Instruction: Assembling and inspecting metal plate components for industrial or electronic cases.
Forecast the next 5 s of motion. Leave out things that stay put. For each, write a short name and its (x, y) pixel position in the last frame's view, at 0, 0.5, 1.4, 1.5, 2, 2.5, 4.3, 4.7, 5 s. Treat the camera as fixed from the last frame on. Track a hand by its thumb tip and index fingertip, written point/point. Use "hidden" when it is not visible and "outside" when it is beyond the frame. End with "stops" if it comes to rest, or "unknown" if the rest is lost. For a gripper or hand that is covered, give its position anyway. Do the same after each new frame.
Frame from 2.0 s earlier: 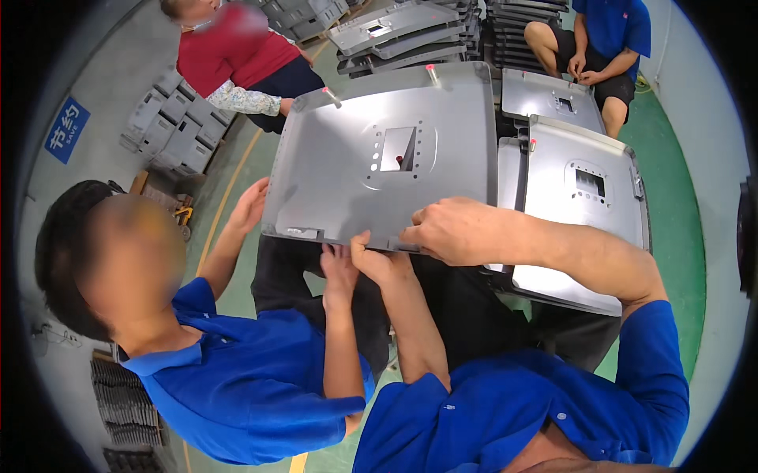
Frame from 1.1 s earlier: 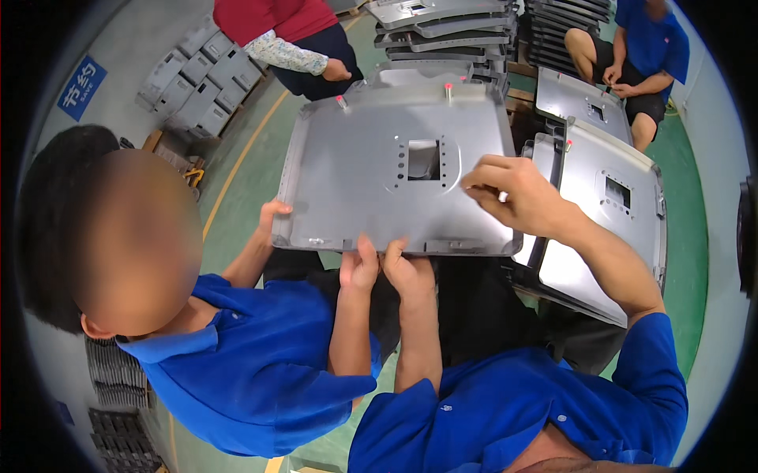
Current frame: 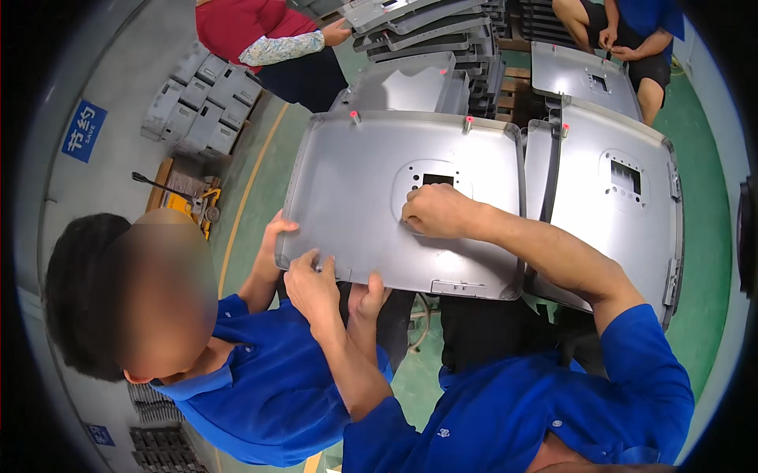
gray metal panel with rectangular cutout: (405, 201) (406, 206) (260, 283) stops
left hand: (324, 259)/(309, 253) (325, 269)/(318, 268) (436, 269)/(431, 264) (447, 272)/(439, 267) (514, 281)/(536, 298) (520, 282)/(540, 300) (507, 274)/(530, 291) (589, 297)/(578, 316) (636, 348)/(629, 354)
right hand: (415, 218)/(419, 219) (417, 168)/(419, 169) (508, 186)/(503, 183) (513, 190)/(508, 187) (551, 311)/(548, 299) (540, 332)/(538, 315) (523, 331)/(519, 310) (599, 287)/(575, 273) (601, 324)/(597, 315)

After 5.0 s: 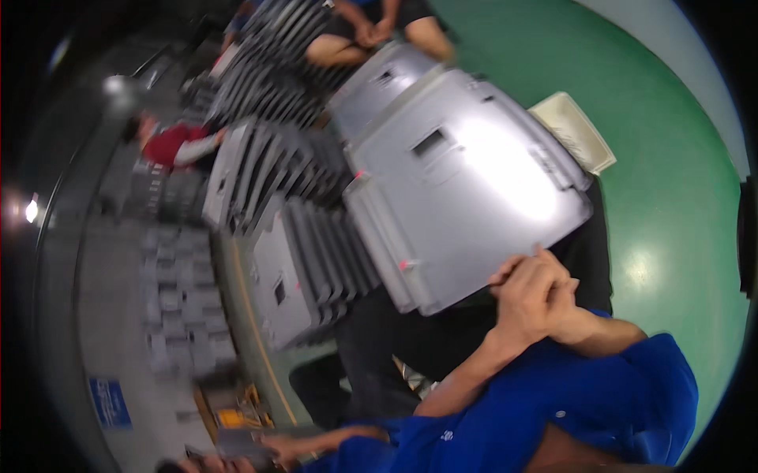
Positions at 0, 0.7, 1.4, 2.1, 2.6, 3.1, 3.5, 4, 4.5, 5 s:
gray metal panel with rectangular cutout: (282, 284) (282, 284) (282, 284) (282, 284) (282, 284) (282, 284) (282, 284) (279, 285) (270, 283) (261, 291)
left hand: (556, 271)/(553, 283) (562, 312)/(550, 311) (519, 328)/(504, 331) (419, 338)/(418, 347) (412, 347)/(415, 355) (406, 337)/(409, 348) (406, 337)/(411, 343) (295, 336)/(305, 334) (269, 330)/(272, 331) (253, 331)/(258, 333)
right hand: (530, 268)/(515, 269) (532, 249)/(520, 269) (644, 180)/(644, 213) (610, 134)/(612, 144) (591, 113)/(595, 125) (595, 99)/(601, 114) (590, 127)/(597, 140) (596, 128)/(594, 133) (593, 131)/(594, 118) (582, 123)/(583, 134)

